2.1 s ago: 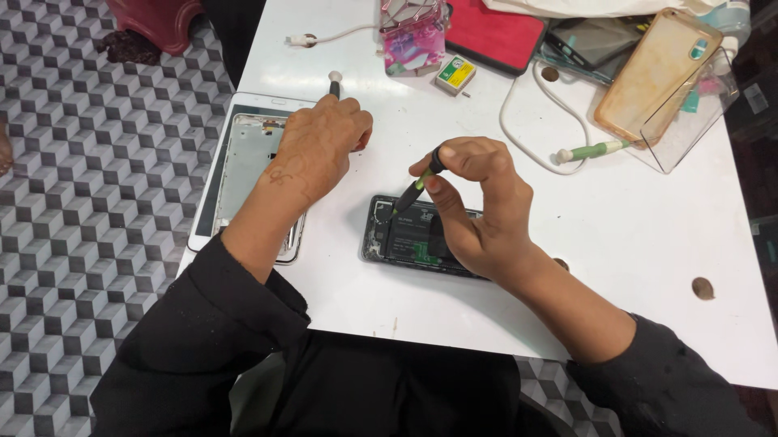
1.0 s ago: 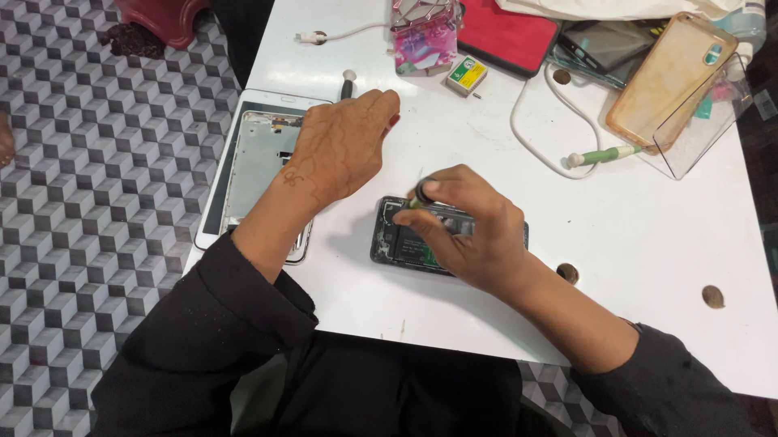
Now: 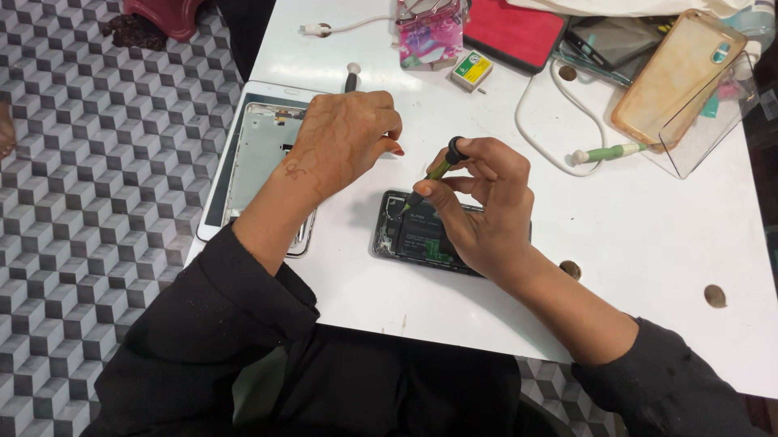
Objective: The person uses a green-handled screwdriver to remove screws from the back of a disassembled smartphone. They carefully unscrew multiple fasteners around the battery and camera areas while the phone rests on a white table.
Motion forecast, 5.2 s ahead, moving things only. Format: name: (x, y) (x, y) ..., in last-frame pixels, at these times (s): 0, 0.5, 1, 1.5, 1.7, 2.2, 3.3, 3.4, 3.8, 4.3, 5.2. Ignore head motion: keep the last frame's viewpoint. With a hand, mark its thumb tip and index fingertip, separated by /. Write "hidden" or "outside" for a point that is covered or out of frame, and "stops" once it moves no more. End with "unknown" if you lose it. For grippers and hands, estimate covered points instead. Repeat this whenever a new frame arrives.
green and black screwdriver: (432, 180) (433, 180) (432, 181) (434, 178) (434, 179) (446, 176) (454, 186) (448, 198) (442, 213) (446, 193) (457, 174)
left hand: (402, 150)/(385, 141) (398, 148)/(383, 140) (397, 150)/(384, 139) (412, 180)/(406, 172) (399, 217)/(390, 202) (397, 214)/(386, 200) (415, 203)/(408, 183) (413, 208)/(407, 188) (412, 218)/(411, 202) (412, 214)/(409, 197) (388, 203)/(393, 185)
right hand: (421, 186)/(466, 146) (423, 185)/(469, 146) (424, 185)/(467, 149) (424, 187)/(467, 150) (421, 190)/(462, 150) (438, 180)/(483, 143) (436, 196)/(439, 177) (446, 200)/(430, 187) (441, 198)/(419, 194) (423, 197)/(422, 185) (425, 174)/(428, 173)

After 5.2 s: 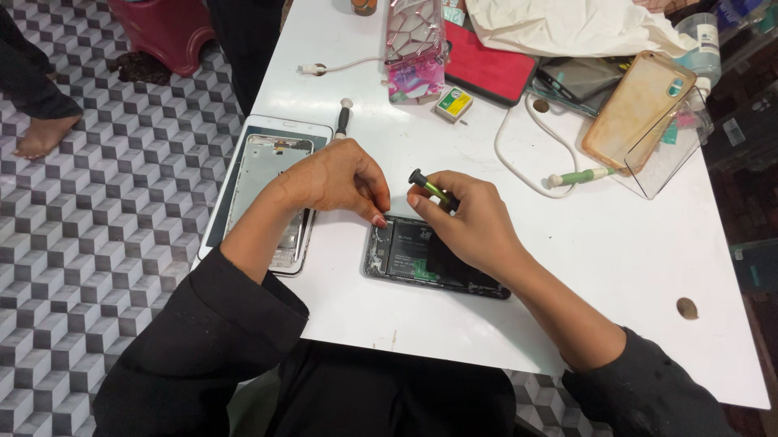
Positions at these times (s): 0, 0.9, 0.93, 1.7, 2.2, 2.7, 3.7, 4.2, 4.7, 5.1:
green and black screwdriver: (442, 198) (421, 241) (419, 241) (458, 238) (421, 230) (429, 221) (430, 210) (432, 209) (453, 160) (468, 153)
right hand: (413, 198)/(416, 197) (432, 230)/(408, 219) (431, 230)/(407, 219) (445, 216)/(433, 202) (419, 228)/(399, 218) (414, 228)/(401, 206) (400, 223)/(393, 214) (405, 219)/(398, 215) (438, 164)/(432, 159) (488, 132)/(513, 101)

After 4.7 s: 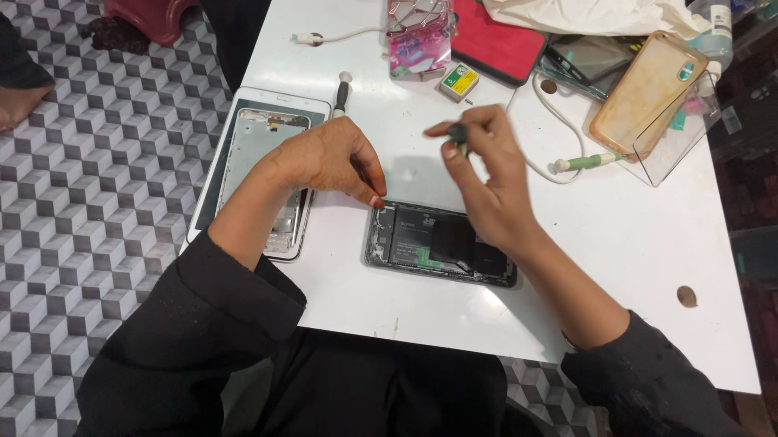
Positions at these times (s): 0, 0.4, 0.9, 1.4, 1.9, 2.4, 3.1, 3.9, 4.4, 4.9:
green and black screwdriver: (462, 143) (477, 137) (434, 178) (420, 189) (455, 153) (449, 156) (435, 158) (375, 227) (334, 238) (350, 250)
left hand: (378, 208)/(380, 192) (378, 208)/(377, 194) (375, 209)/(376, 195) (381, 212)/(376, 198) (375, 202)/(382, 195) (379, 204)/(381, 195) (380, 205)/(386, 195) (369, 155)/(364, 140) (353, 128)/(353, 127) (347, 114)/(346, 115)
right hand: (445, 146)/(439, 141) (498, 115)/(525, 83) (428, 196)/(448, 156) (415, 213)/(416, 167) (418, 173)/(502, 103) (415, 180)/(489, 107) (407, 184)/(468, 102) (397, 190)/(384, 151) (380, 242)/(335, 235) (374, 246)/(349, 242)

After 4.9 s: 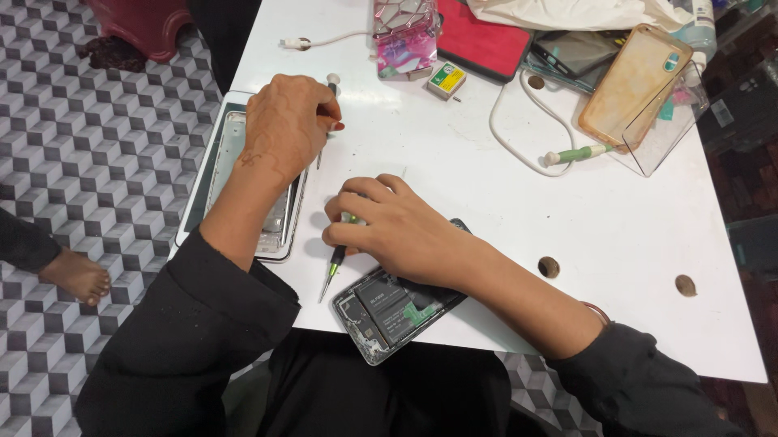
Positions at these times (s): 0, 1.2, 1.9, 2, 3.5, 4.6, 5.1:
green and black screwdriver: (339, 251) (470, 196) (472, 193) (463, 171) (437, 161) (407, 199) (413, 197)
opened black smartphone: (404, 297) (438, 252) stops
left hand: (335, 119)/(334, 120) (324, 241)/(342, 241) (399, 183)/(404, 173) (390, 175)/(396, 165) (358, 232)/(344, 193) (343, 237)/(322, 198) (345, 235)/(324, 198)
right hand: (363, 247)/(338, 244) (468, 255)/(477, 216) (449, 230)/(474, 202) (440, 191)/(454, 175) (427, 174)/(429, 166) (393, 215)/(390, 205) (395, 217)/(388, 206)

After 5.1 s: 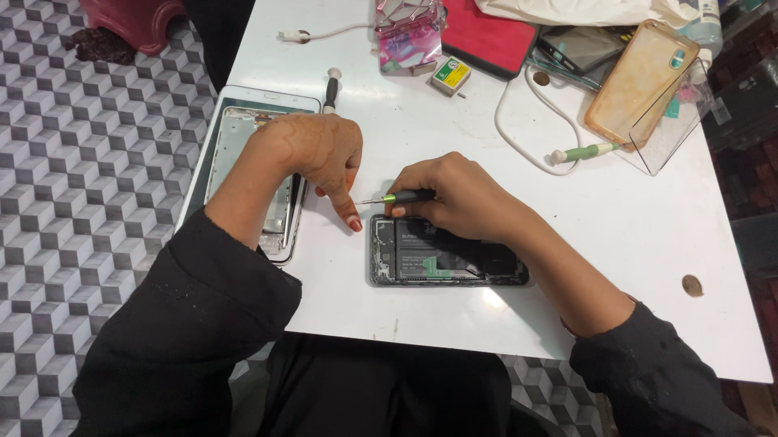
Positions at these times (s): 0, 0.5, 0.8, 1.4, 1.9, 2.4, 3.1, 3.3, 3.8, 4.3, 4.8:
green and black screwdriver: (415, 195) (423, 143) (435, 98) (434, 125) (418, 148) (410, 155) (405, 167) (409, 173) (411, 176) (409, 180) (408, 184)
left hand: (345, 234)/(323, 197) (358, 238)/(323, 198) (363, 242)/(335, 202) (366, 236)/(371, 208) (364, 234)/(369, 208) (366, 235)/(369, 207) (367, 236)/(373, 209) (366, 236)/(371, 210) (353, 110)/(352, 104) (348, 155)/(342, 148) (339, 152)/(343, 153)
right hand: (396, 216)/(389, 204) (434, 151)/(420, 90) (443, 151)/(425, 113) (426, 149)/(470, 52) (409, 176)/(441, 88) (401, 184)/(440, 98) (411, 188)/(435, 128) (413, 184)/(435, 136) (395, 190)/(440, 141) (419, 166)/(443, 149) (418, 186)/(452, 171)

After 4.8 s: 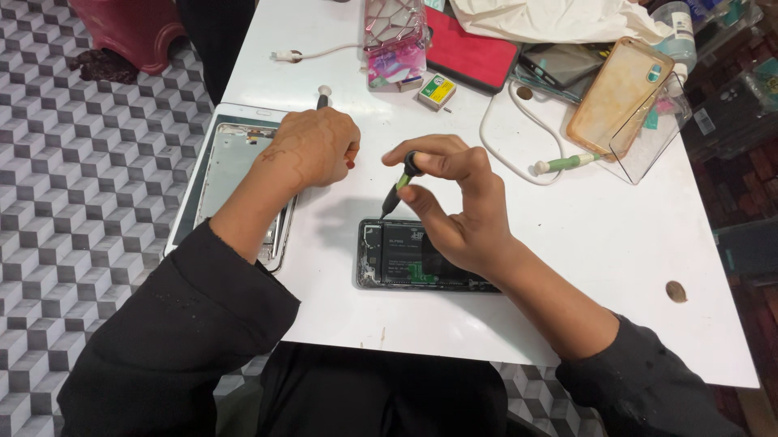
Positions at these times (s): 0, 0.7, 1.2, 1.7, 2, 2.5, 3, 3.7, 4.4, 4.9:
green and black screwdriver: (397, 191) (405, 195) (412, 180) (403, 188) (405, 183) (403, 184) (422, 172) (458, 164) (440, 167) (465, 139)
left hand: (336, 165)/(339, 166) (352, 122)/(363, 110) (370, 136)/(358, 137) (377, 141)/(361, 146) (368, 209)/(355, 202) (371, 218)/(358, 210) (372, 220)/(359, 213) (405, 165)/(405, 159) (410, 182)/(406, 173) (377, 244)/(369, 218)
right hand: (407, 192)/(437, 177) (393, 186)/(441, 165) (415, 171)/(455, 154) (409, 183)/(433, 153) (411, 185)/(437, 145) (404, 183)/(435, 143) (419, 161)/(463, 128) (419, 171)/(428, 157) (415, 171)/(420, 165) (442, 145)/(446, 146)

